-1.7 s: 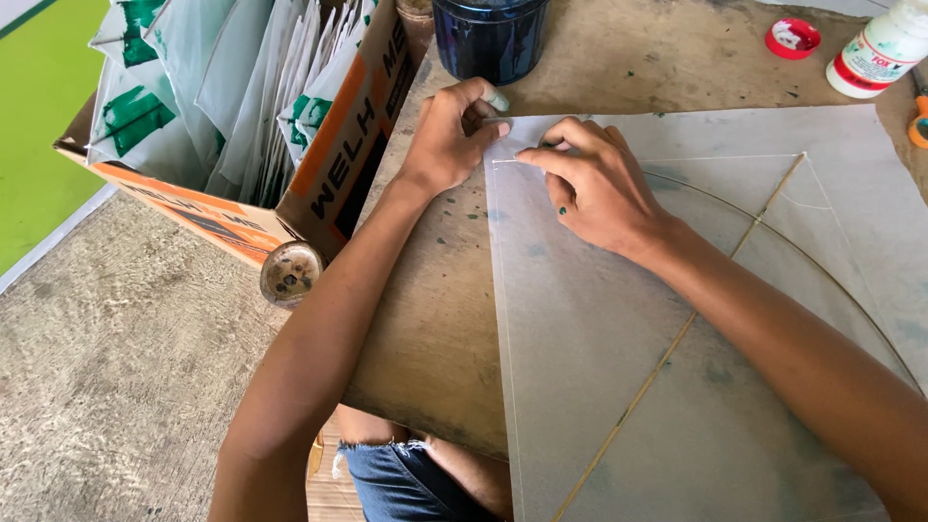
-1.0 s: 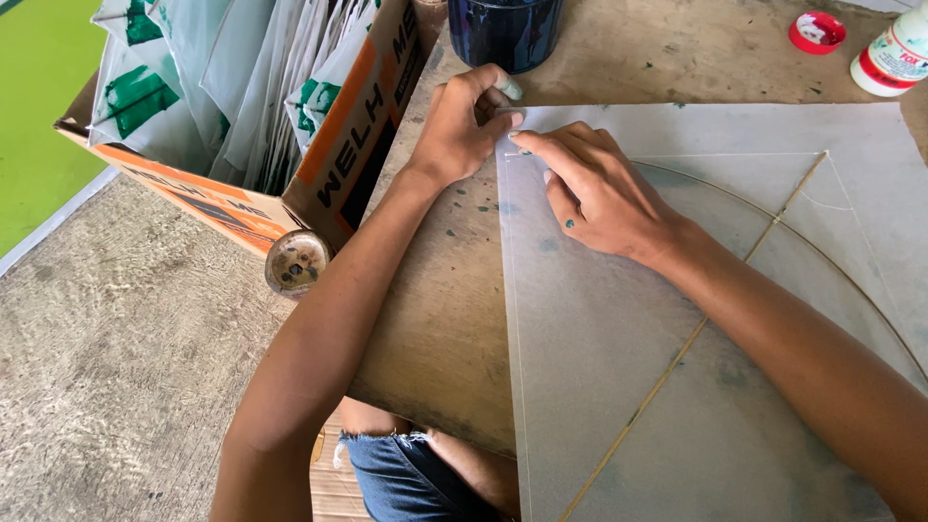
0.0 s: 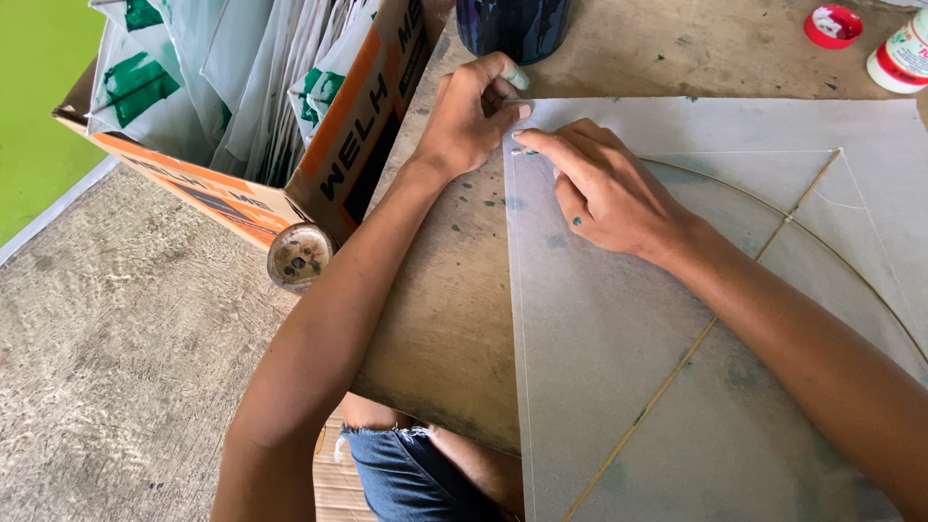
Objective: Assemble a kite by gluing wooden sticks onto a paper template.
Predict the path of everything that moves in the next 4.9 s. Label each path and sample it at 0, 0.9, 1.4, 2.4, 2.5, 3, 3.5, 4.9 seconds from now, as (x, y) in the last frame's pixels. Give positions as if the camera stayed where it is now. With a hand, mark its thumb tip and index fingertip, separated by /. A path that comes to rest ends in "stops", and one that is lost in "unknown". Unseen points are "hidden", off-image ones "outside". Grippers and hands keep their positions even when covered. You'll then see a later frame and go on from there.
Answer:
left hand: (531, 106)/(524, 92) (529, 109)/(521, 96) (535, 113)/(524, 84) (514, 147)/(525, 125) (513, 146)/(524, 127) (520, 154)/(522, 131) (527, 152)/(517, 111) (513, 154)/(519, 124)
right hand: (571, 167)/(522, 136) (567, 172)/(517, 141) (562, 172)/(519, 131) (569, 168)/(540, 124) (569, 168)/(539, 125) (574, 171)/(543, 125) (578, 171)/(548, 117) (584, 167)/(553, 104)

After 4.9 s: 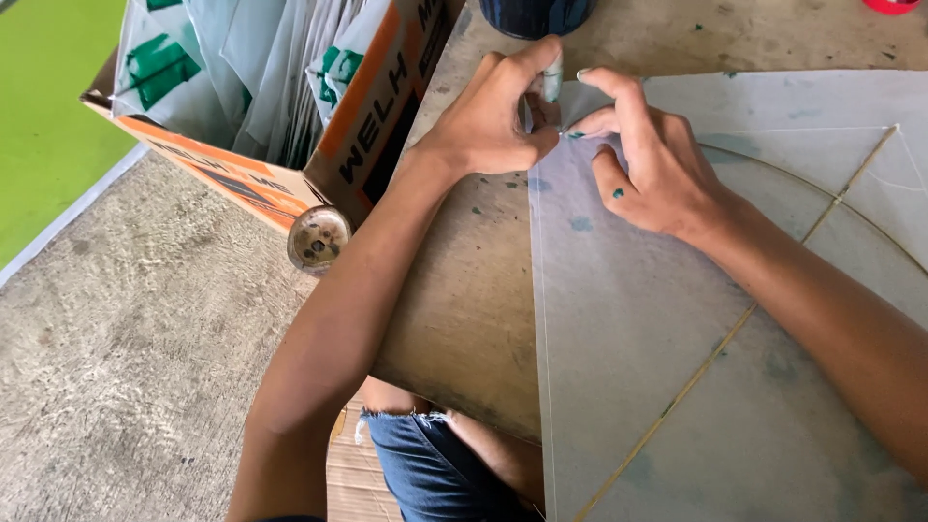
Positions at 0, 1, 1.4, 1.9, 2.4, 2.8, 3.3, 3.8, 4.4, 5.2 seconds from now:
white translucent kite paper: (751, 307) (742, 311) (746, 312) (757, 312) (756, 316) (754, 316) (771, 339) (752, 323) (719, 304) (707, 276)
bamboo stick kite frame: (766, 293) (758, 294) (764, 292) (776, 295) (773, 298) (777, 288) (760, 319) (732, 305) (708, 287) (698, 269)
left hand: (541, 132)/(548, 100) (525, 120)/(535, 111) (518, 108)/(531, 101) (530, 113)/(544, 110) (535, 124)/(565, 110) (532, 142)/(558, 123) (560, 157)/(580, 127) (762, 189)/(760, 183) (707, 146)/(705, 147) (779, 204)/(779, 115)
right hand: (616, 146)/(585, 78) (611, 147)/(580, 82) (617, 146)/(581, 80) (622, 146)/(592, 82) (640, 144)/(613, 60) (688, 148)/(628, 64) (919, 175)/(922, 81) (879, 233)/(906, 168) (911, 208)/outside (887, 219)/outside

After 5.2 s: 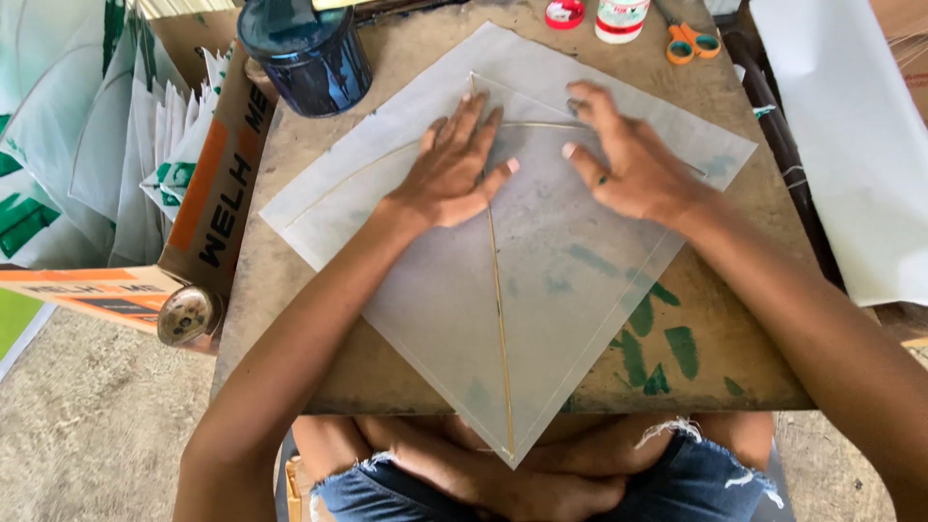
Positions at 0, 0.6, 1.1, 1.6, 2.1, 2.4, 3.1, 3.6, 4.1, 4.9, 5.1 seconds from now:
white translucent kite paper: (500, 232) (495, 229) (493, 231) (481, 227) (479, 222) (478, 222) (495, 238) (512, 243) (502, 246) (507, 256) (495, 282)
bamboo stick kite frame: (492, 229) (490, 226) (488, 230) (481, 227) (476, 222) (477, 221) (489, 235) (503, 239) (493, 243) (496, 252) (487, 277)
left hand: (516, 164)/(502, 109) (519, 168)/(506, 130) (521, 165)/(508, 127) (597, 178)/(614, 135) (605, 178)/(626, 139) (602, 178)/(625, 139) (559, 133)/(546, 110) (476, 146)/(477, 146) (489, 122)/(475, 138) (467, 154)/(480, 151) (449, 178)/(459, 177)
right hand: (568, 149)/(569, 91) (547, 184)/(547, 112) (558, 172)/(554, 103) (644, 153)/(634, 87) (666, 137)/(648, 86) (672, 139)/(653, 83) (621, 125)/(613, 71) (561, 159)/(547, 113) (556, 165)/(543, 126) (559, 176)/(546, 141) (538, 189)/(517, 153)

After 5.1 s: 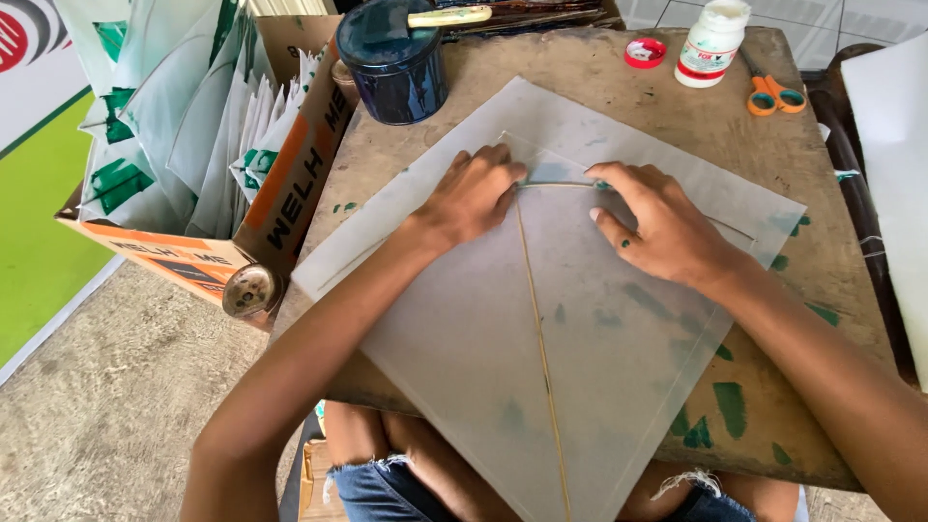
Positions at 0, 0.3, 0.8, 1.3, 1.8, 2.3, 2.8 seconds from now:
white translucent kite paper: (539, 293) (526, 307) (521, 304) (528, 294) (534, 290) stops
bamboo stick kite frame: (532, 287) (516, 299) (512, 298) (521, 290) (518, 282) (518, 283) (522, 277)
left hand: (508, 187)/(519, 188) (491, 206)/(488, 208) (514, 205)/(513, 202) (516, 187)/(512, 178) (473, 133)/(473, 107) (485, 135)/(490, 118) (494, 140)/(493, 109)
right hand: (597, 209)/(582, 172) (584, 220)/(565, 185) (583, 225)/(569, 193) (582, 227)/(567, 198) (583, 232)/(567, 199) (541, 210)/(522, 193) (518, 234)/(492, 196)

